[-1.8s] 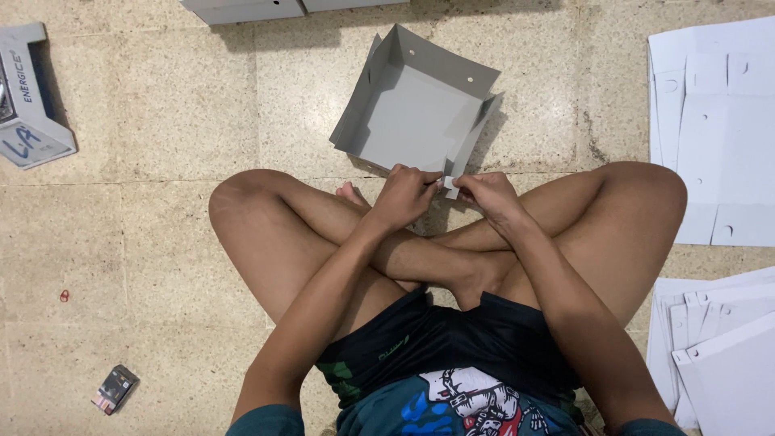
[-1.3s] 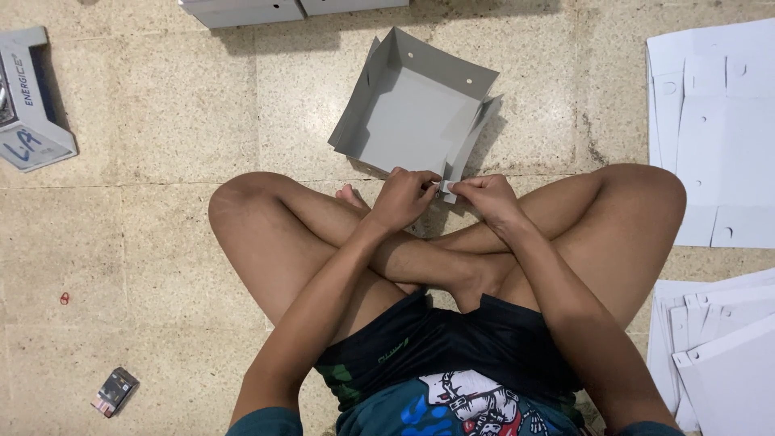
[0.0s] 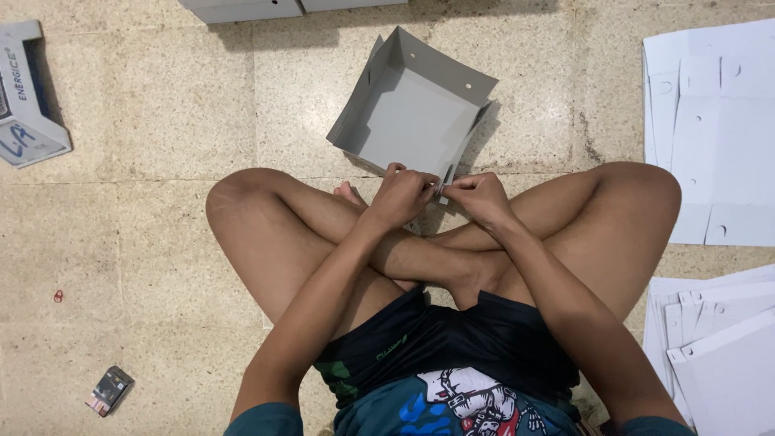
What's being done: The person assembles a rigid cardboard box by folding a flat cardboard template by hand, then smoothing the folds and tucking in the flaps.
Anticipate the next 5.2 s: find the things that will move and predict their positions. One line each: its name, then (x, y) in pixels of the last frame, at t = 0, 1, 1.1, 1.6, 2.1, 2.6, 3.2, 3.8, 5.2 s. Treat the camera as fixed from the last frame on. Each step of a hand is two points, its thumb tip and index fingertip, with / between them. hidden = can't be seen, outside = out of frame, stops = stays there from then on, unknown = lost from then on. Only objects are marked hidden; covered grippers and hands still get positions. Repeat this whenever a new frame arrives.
gray cardboard box: (413, 115) (409, 113) (409, 113) (410, 114) (411, 114) (410, 101) (393, 107) (389, 124) (394, 127)
left hand: (431, 189)/(436, 183) (432, 188)/(437, 179) (433, 187)/(436, 179) (439, 194)/(437, 177) (433, 194)/(439, 172) (431, 186)/(430, 136) (438, 149)/(456, 132) (448, 143)/(456, 126) (441, 135)/(454, 120)
right hand: (442, 192)/(448, 199) (449, 194)/(442, 184) (447, 198)/(438, 184) (449, 193)/(439, 184) (474, 168)/(472, 154) (492, 117)/(487, 90) (474, 125)/(465, 106) (475, 123)/(470, 130) (476, 135)/(472, 143)

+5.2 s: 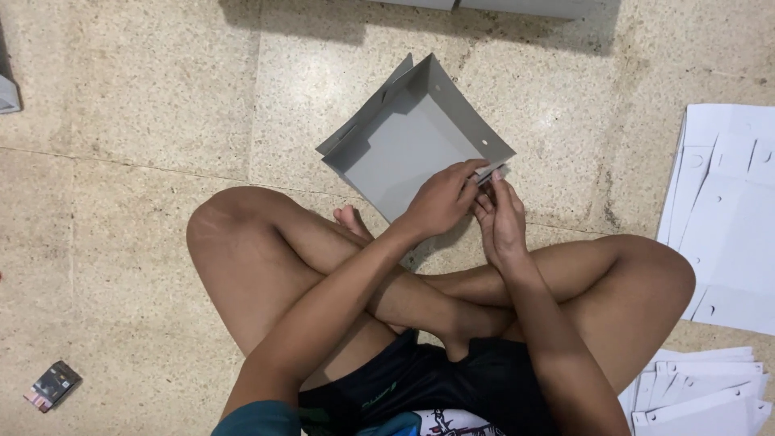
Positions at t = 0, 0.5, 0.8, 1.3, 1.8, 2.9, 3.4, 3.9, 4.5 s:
gray cardboard box: (414, 153) (413, 153) (405, 161) (401, 163) (402, 164) stops
left hand: (473, 181)/(486, 164) (466, 186)/(484, 177) (472, 185)/(476, 183) (465, 176)/(481, 173) (468, 184)/(480, 177) (470, 189)/(483, 184) stops
right hand: (499, 176)/(492, 182) (501, 174)/(494, 182) (497, 176)/(492, 184) (494, 179)/(487, 188) (494, 183)/(488, 191) (491, 186)/(488, 202) stops

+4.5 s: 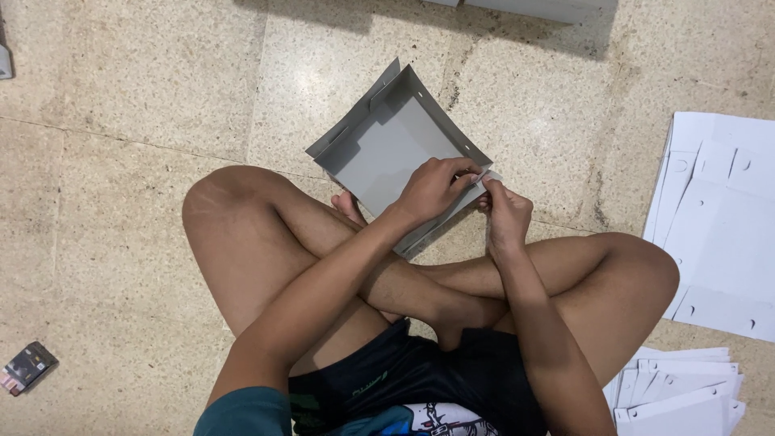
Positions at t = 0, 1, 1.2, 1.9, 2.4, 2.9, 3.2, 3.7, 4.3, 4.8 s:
left hand: (471, 176)/(477, 179) (471, 178)/(474, 182) (471, 177)/(476, 180) (468, 165)/(483, 157) (465, 163)/(478, 159) (468, 165)/(473, 164) (469, 169)/(472, 169) (470, 172)/(476, 163) (469, 175)/(480, 163) (469, 169)/(482, 166)

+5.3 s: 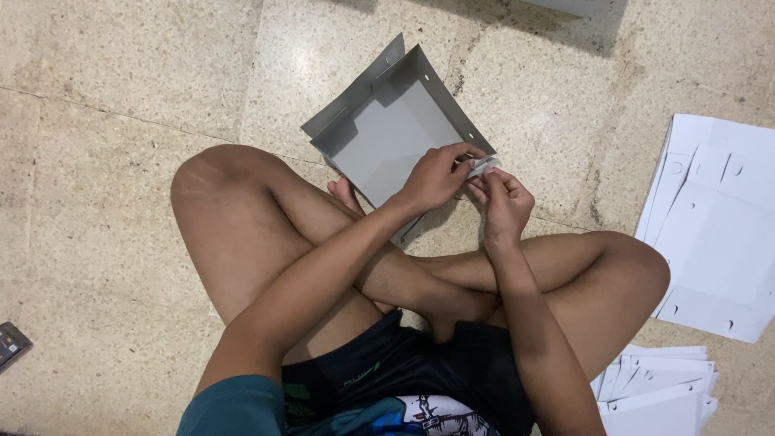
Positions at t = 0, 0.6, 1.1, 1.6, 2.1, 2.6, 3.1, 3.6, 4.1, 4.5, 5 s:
gray cardboard box: (401, 136) (398, 136) (419, 123) (467, 120) (449, 122) (445, 115) (459, 143) (462, 145) (461, 122) (431, 107) (431, 107)
left hand: (467, 166)/(480, 156) (473, 177)/(481, 160) (458, 192)/(479, 183) (442, 180)/(439, 182) (451, 199)/(460, 183) (453, 194)/(472, 172) (438, 214)/(445, 212) (439, 211)/(444, 207) (430, 180)/(439, 155) (441, 185)/(447, 171) (482, 176)/(454, 178)
right hand: (490, 170)/(489, 173) (490, 174)/(484, 165) (492, 178)/(493, 167) (489, 178)/(548, 166) (484, 175)/(513, 160) (483, 175)/(488, 158) (505, 177)/(502, 154) (521, 165)/(523, 126) (512, 166)/(577, 133) (488, 162)/(484, 151) (486, 161)/(475, 175)

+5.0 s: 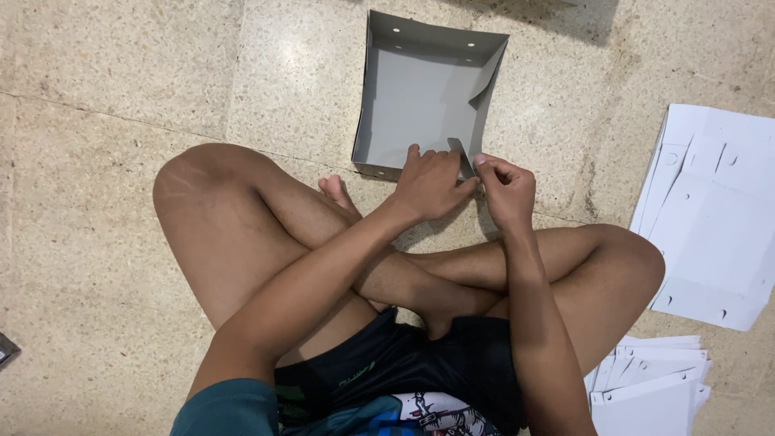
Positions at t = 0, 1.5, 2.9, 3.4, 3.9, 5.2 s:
left hand: (480, 175)/(451, 176) (458, 169)/(460, 168) stops
right hand: (484, 159)/(472, 173) (478, 163)/(474, 166) (473, 171)/(476, 169) stops

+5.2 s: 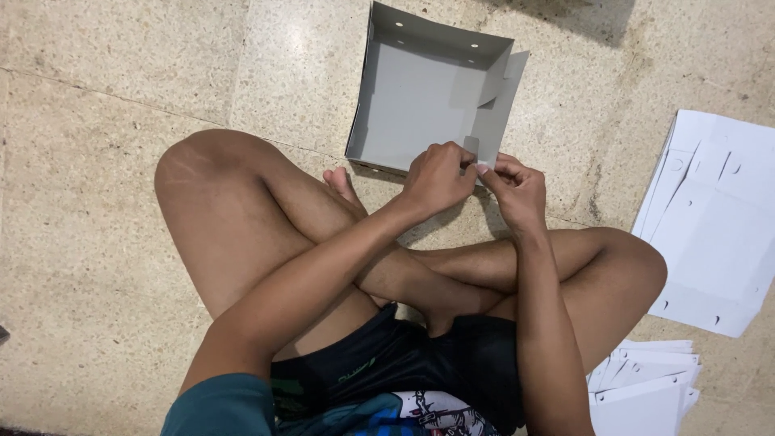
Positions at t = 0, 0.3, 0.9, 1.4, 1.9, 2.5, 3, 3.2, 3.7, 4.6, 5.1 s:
gray cardboard box: (432, 98) (432, 98) (431, 98) (433, 96) (433, 98) (428, 95) (428, 97) (429, 96) (425, 96) (424, 132) (418, 130)
left hand: (472, 167)/(470, 169) (472, 167)/(470, 165) (467, 170)/(471, 173) (464, 170)/(466, 190) (467, 169)/(461, 189) (464, 173)/(470, 161) (464, 173)/(468, 159) (465, 174)/(469, 158) (462, 169)/(468, 162) (482, 170)/(474, 141) (480, 165)/(491, 148)
right hand: (480, 170)/(481, 169) (479, 171)/(479, 172) (474, 173)/(482, 174) (475, 176)/(485, 180) (476, 178)/(479, 180) (484, 167)/(482, 171) (483, 166)/(483, 175) (485, 167)/(482, 176) (471, 180)/(476, 170) (508, 147)/(516, 124) (507, 150)/(497, 148)

